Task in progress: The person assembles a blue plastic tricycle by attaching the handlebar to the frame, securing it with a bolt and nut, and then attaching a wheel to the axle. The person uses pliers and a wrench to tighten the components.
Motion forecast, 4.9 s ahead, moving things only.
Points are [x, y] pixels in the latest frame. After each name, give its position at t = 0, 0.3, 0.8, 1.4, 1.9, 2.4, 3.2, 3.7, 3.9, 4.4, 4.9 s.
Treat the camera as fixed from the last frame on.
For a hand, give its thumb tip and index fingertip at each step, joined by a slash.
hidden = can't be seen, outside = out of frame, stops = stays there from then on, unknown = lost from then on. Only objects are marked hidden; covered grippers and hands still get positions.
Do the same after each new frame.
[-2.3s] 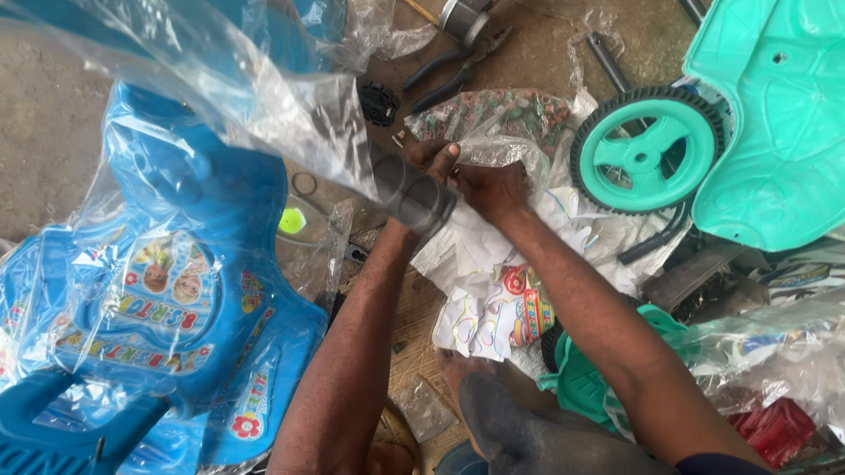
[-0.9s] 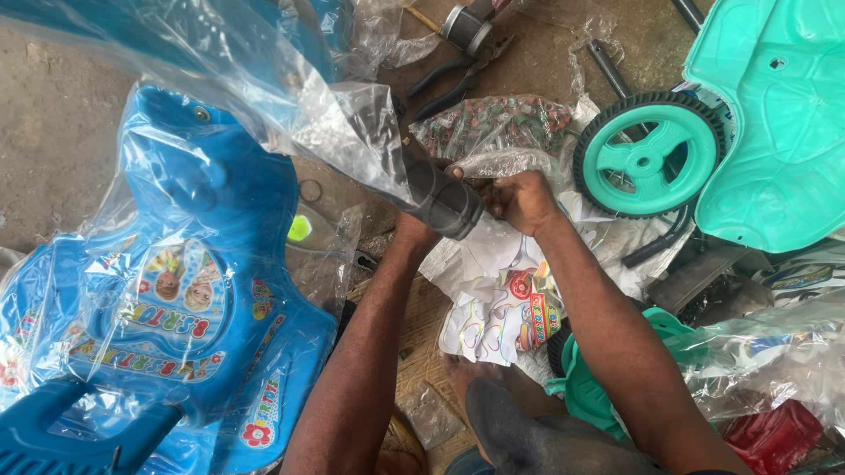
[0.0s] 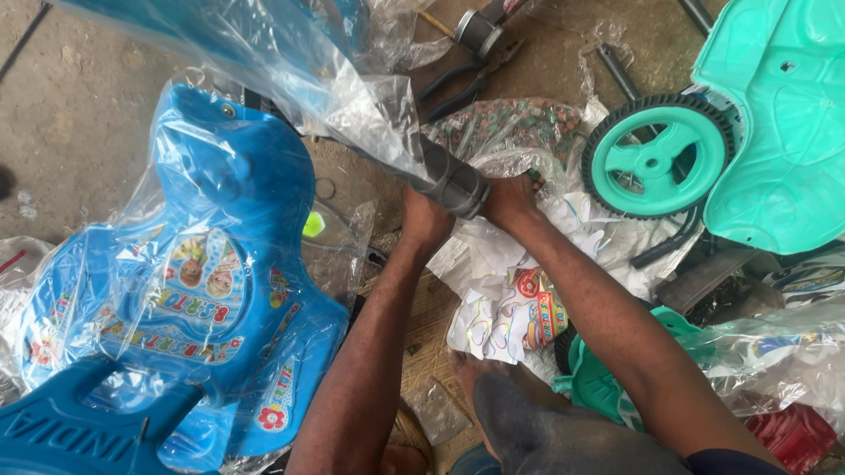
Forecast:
clear plastic bag of fasteners: [502, 156] [508, 157] [510, 157] [510, 157] [510, 152] [510, 150] [509, 143] [518, 152] [507, 147] [521, 148] [492, 200]
left hand: [456, 187]/[455, 185] [454, 192]/[453, 194] [485, 154]/[477, 149] [477, 161]/[470, 157] [477, 164]/[469, 159] [481, 164]/[472, 161] [478, 156]/[474, 156] [484, 172]/[473, 158] [482, 170]/[474, 162] [468, 218]/[457, 203] [371, 388]/[369, 361]
right hand: [478, 198]/[482, 191] [495, 183]/[497, 178] [526, 152]/[516, 151] [516, 173]/[506, 176] [529, 156]/[491, 165] [486, 185]/[490, 177] [472, 173]/[484, 167] [520, 149]/[514, 151] [499, 156]/[504, 151] [475, 180]/[479, 169] [474, 228]/[477, 213]

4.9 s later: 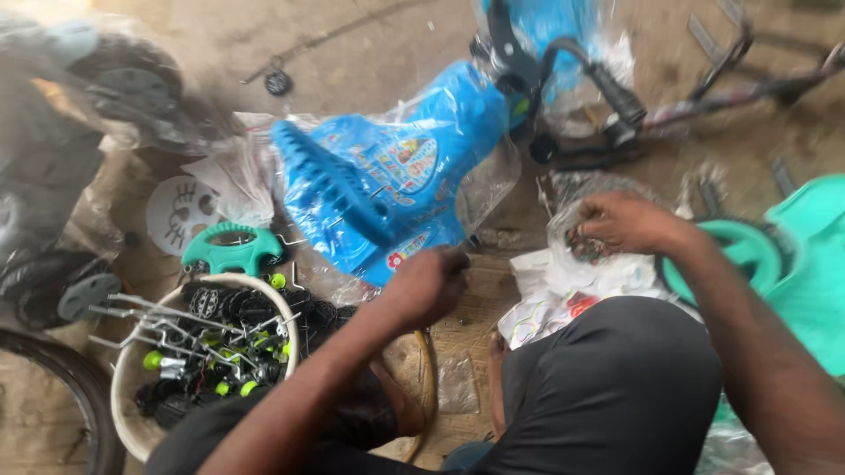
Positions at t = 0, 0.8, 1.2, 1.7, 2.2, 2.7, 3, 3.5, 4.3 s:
clear plastic bag of fasteners: [594, 224] [584, 203] stops
small metal bolt: hidden hidden hidden [416, 256] [462, 212] [479, 208] [483, 203] [479, 208] [469, 211]
small metal nuts and washers: [457, 268] [370, 278] [393, 261] [428, 281] [446, 265] [451, 264] [454, 263] [459, 263] hidden
left hand: [470, 277]/[471, 265] [347, 240]/[402, 240] [368, 234]/[413, 235] [405, 249]/[430, 248] [456, 274]/[457, 268] [455, 268]/[458, 259] [449, 271]/[450, 258] [478, 296]/[475, 291] [487, 265]/[479, 262]
right hand: [580, 228]/[583, 224] [385, 277]/[370, 260] [393, 270]/[379, 256] [427, 246]/[407, 237] [466, 215]/[459, 207] [477, 214]/[473, 203] [479, 208]/[477, 197] [478, 209]/[480, 204] [478, 203]/[475, 196]

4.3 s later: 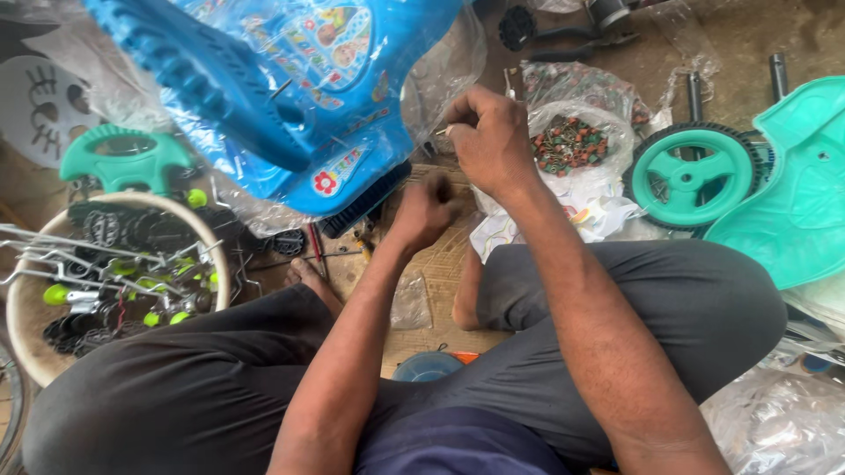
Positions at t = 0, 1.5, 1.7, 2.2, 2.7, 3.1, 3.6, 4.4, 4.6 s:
blue plastic tricycle: [363, 26] [363, 26] [363, 26] [363, 26] [363, 26] [363, 26] [363, 26] [363, 26] outside
small metal bolt: [441, 132] [384, 162] [392, 157] [391, 142] [379, 136] [368, 132] [354, 126] [297, 66] [294, 65]
left hand: [452, 202]/[443, 198] [371, 141]/[380, 119] [371, 151]/[385, 137] [380, 162]/[363, 159] [378, 180]/[357, 172] [393, 192]/[373, 189] [360, 167]/[347, 158] [271, 94]/[193, 65] [306, 128]/[201, 85]
right hand: [452, 123]/[449, 113] [378, 178]/[390, 144] [396, 166]/[409, 134] [420, 156]/[404, 140] [385, 220]/[379, 213] [498, 161]/[499, 152] [378, 112]/[357, 119] [296, 51]/[298, 54] [290, 61]/[292, 63]

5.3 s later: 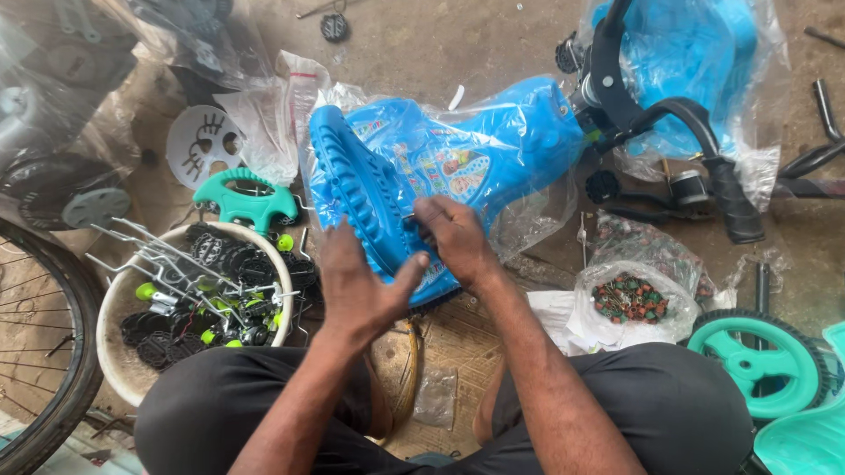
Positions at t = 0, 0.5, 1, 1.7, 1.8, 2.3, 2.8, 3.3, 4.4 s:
blue plastic tricycle: [486, 154] [488, 162] [488, 173] [482, 166] [484, 166] [482, 161] [482, 163] [480, 163] [484, 173]
left hand: [417, 255]/[371, 216] [378, 199]/[377, 209] [407, 205]/[406, 217] [384, 183]/[361, 222] [384, 186]/[366, 225] [384, 187]/[368, 224] [382, 186]/[371, 223] [381, 181]/[369, 225] [357, 256]/[364, 240]
right hand: [416, 202]/[408, 216] [410, 214]/[404, 216] [409, 218]/[411, 225] [427, 217]/[421, 208] [423, 213]/[417, 206] [428, 208]/[420, 205] [426, 208]/[418, 205] [422, 210]/[414, 203] [416, 209]/[408, 208]

